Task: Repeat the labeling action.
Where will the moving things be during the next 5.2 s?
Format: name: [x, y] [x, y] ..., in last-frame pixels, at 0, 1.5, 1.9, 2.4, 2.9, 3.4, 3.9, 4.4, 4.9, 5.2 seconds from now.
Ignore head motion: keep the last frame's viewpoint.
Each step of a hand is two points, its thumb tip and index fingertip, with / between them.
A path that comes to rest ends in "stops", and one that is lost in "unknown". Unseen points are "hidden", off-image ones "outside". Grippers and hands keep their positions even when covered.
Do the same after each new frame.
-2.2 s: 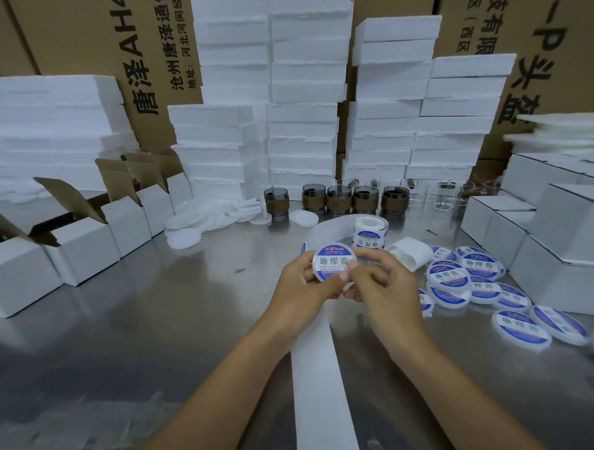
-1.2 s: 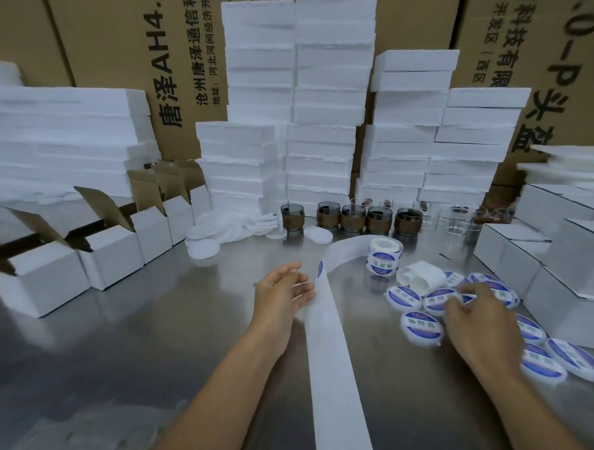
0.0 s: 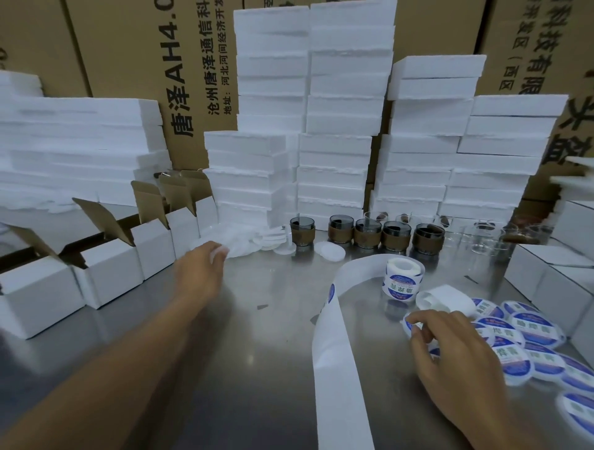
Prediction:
round white plastic lid: [217, 252] [305, 327] [337, 343] [337, 347] [330, 342] [322, 323] [319, 318] [347, 332] [353, 336] [354, 337]
label roll with backing strip: [331, 339] [361, 344] [371, 364] [365, 379] [359, 381] [356, 370] [369, 399] stops
round blue and white label: hidden [366, 305] [370, 340] [369, 344] [360, 344] [368, 344] [374, 315] [350, 333] [353, 335] [354, 335]
left hand: [222, 246]/[223, 248] [309, 296]/[315, 295] [362, 310]/[368, 322] [370, 316]/[374, 330] [359, 311]/[361, 325] [349, 306]/[347, 318] [306, 274]/[324, 287] [318, 283]/[366, 299] [324, 284]/[369, 300] [348, 303]/[374, 304]
right hand: [417, 339]/[412, 326] [367, 321]/[382, 285] [374, 354]/[382, 320] [365, 340]/[369, 313] [370, 344]/[368, 330] [384, 336]/[382, 339] [383, 319]/[388, 322] [352, 332]/[358, 330] [355, 334]/[361, 333] [358, 333]/[363, 331]

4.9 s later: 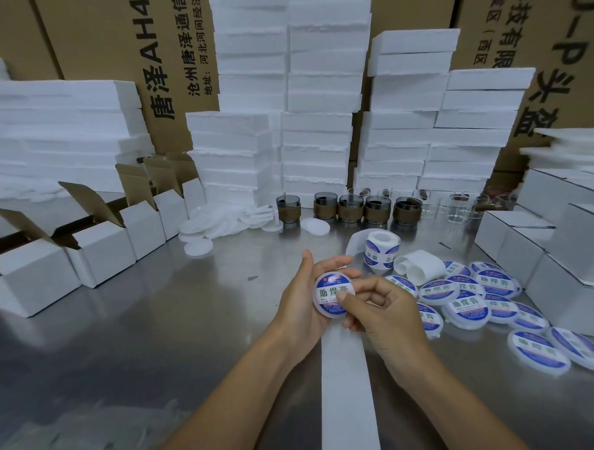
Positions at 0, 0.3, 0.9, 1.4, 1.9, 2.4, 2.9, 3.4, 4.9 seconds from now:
round white plastic lid: [334, 294] [336, 295] [338, 296] [344, 296] [345, 297] [341, 287] [356, 285] [350, 277] [476, 349]
round blue and white label: [334, 293] [336, 294] [338, 296] [344, 296] [345, 297] [341, 287] [356, 285] [350, 277] [476, 347]
left hand: [307, 252]/[349, 264] [329, 266]/[353, 266] [341, 295]/[361, 265] [350, 297]/[366, 267] [355, 285]/[365, 264] [344, 266]/[351, 252] [364, 289]/[358, 268] [363, 286]/[352, 258] [208, 241]/[205, 236]
right hand: [336, 291]/[341, 290] [338, 291]/[343, 289] [340, 292]/[347, 293] [349, 284]/[355, 293] [356, 281]/[377, 297] [344, 283]/[342, 283] [369, 267]/[367, 275] [361, 276]/[365, 265] [386, 292]/[379, 283]

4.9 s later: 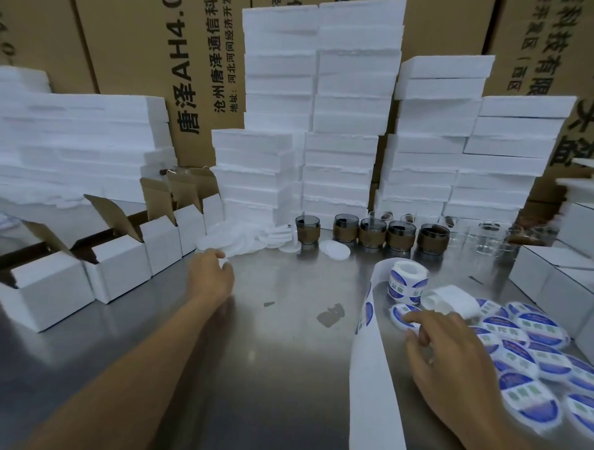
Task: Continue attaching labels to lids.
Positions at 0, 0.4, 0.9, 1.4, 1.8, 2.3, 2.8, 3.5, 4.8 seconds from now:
round white plastic lid: [221, 264] [229, 268] [391, 307] [384, 340] [357, 333] [352, 340] [351, 337] [366, 343] [347, 331]
label roll with backing strip: [368, 348] [368, 348] [368, 348] [368, 348] [366, 368] [395, 352] [375, 355] [379, 362] [379, 366]
round blue and white label: hidden hidden hidden hidden hidden [392, 301] [370, 312] [385, 324] [380, 341]
left hand: [225, 261]/[221, 254] [229, 264]/[223, 273] [353, 289]/[368, 292] [378, 298]/[391, 297] [346, 295]/[360, 294] [346, 296]/[359, 302] [364, 302]/[372, 300] [380, 308]/[390, 314] [355, 304]/[360, 312]
right hand: [416, 333]/[409, 322] [414, 335]/[407, 325] [402, 309]/[398, 298] [372, 322]/[366, 320] [360, 337]/[378, 308] [395, 329]/[408, 292] [375, 340]/[380, 323] [382, 336]/[394, 304] [397, 328]/[398, 335]

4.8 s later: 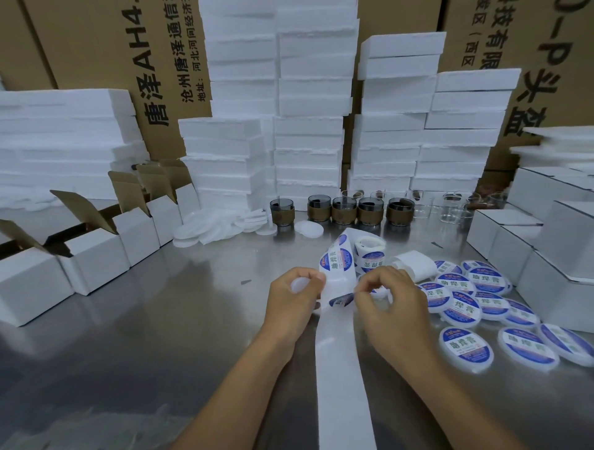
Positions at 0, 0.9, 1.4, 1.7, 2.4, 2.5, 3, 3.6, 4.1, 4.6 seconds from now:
round white plastic lid: [303, 288] [325, 292] [328, 294] [329, 294] [331, 295] [332, 295] [336, 299] [342, 284] [354, 283] [342, 276]
label roll with backing strip: [336, 317] [341, 330] stops
round blue and white label: [342, 300] [325, 288] [328, 292] [329, 293] [331, 295] [332, 295] [336, 299] [342, 284] [354, 283] [342, 276]
left hand: [321, 272]/[325, 278] [290, 252]/[338, 267] [300, 254]/[345, 271] [302, 255]/[345, 271] [341, 276]/[353, 264] [342, 276]/[354, 263] [340, 268]/[360, 265] [342, 272]/[350, 274] [347, 276]/[354, 273] [331, 266]/[342, 266]
right hand: [357, 288]/[356, 293] [329, 284]/[337, 289] [331, 286]/[338, 289] [333, 287]/[339, 291] [338, 285]/[346, 293] [339, 283]/[347, 292] [339, 278]/[336, 282] [343, 275]/[348, 272] [365, 267]/[364, 272] [340, 282]/[353, 258]

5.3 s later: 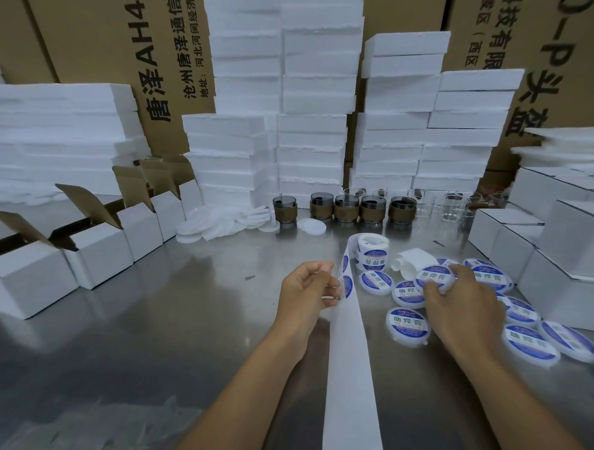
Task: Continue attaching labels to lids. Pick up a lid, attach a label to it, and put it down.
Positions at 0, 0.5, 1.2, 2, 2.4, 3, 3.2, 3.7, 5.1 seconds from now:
round white plastic lid: [435, 279] [445, 295] stops
round white plastic lid: hidden hidden [209, 229] [264, 226] [353, 267] [324, 287] [321, 284] [306, 283] [317, 283]
label roll with backing strip: [346, 317] [346, 317] [346, 317] [346, 317] [346, 317] [346, 317] [346, 317] [345, 313] [329, 315]
round blue and white label: [435, 277] [445, 293] stops
left hand: [326, 268]/[334, 264] [296, 257]/[304, 256] [219, 234]/[210, 226] [255, 223]/[258, 223] [349, 272]/[339, 269] [330, 263]/[341, 267] [330, 265]/[340, 259] [312, 265]/[317, 255] [342, 275]/[349, 258]
right hand: [433, 281]/[455, 267] [358, 291]/[356, 278] [362, 267]/[349, 287] [371, 287]/[360, 283] [370, 255]/[368, 250] [338, 288]/[337, 278] [341, 281]/[343, 275] [344, 291]/[347, 258] [348, 290]/[356, 262]

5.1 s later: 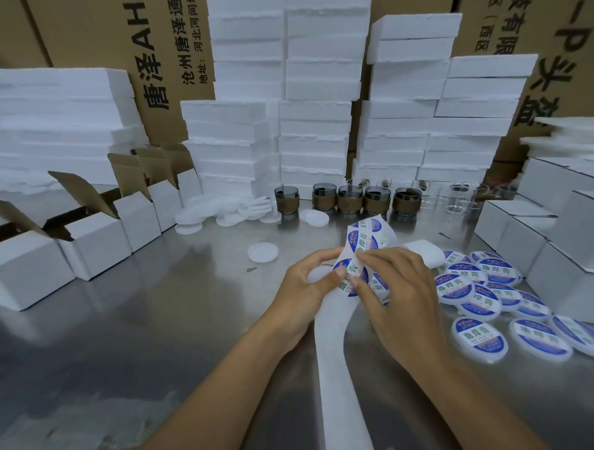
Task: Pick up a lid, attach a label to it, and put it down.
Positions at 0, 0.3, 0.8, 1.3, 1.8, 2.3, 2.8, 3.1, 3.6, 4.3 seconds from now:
round white plastic lid: [321, 276] [322, 277] [307, 273] [295, 271] [330, 280] [334, 282] [335, 283] [339, 285] [343, 285] [341, 275]
label roll with backing strip: [335, 308] [336, 308] [335, 306] [344, 320] stops
round blue and white label: [351, 276] [353, 278] [339, 287] [353, 258] [331, 277] [334, 281] [335, 283] [339, 285] [343, 285] [340, 275]
left hand: [348, 267]/[355, 249] [350, 264]/[357, 266] [328, 258]/[331, 263] [288, 236]/[302, 248] [295, 238]/[341, 256] [300, 240]/[347, 259] [305, 241]/[349, 260] [321, 241]/[355, 260] [350, 265]/[366, 253] [346, 256]/[353, 260]
right hand: [354, 282]/[362, 254] [351, 286]/[360, 260] [351, 288]/[348, 284] [361, 261]/[365, 262] [339, 272]/[343, 275] [338, 273]/[345, 277] [341, 274]/[346, 278] [343, 275]/[349, 280] [351, 269]/[362, 279] [349, 264]/[353, 257]

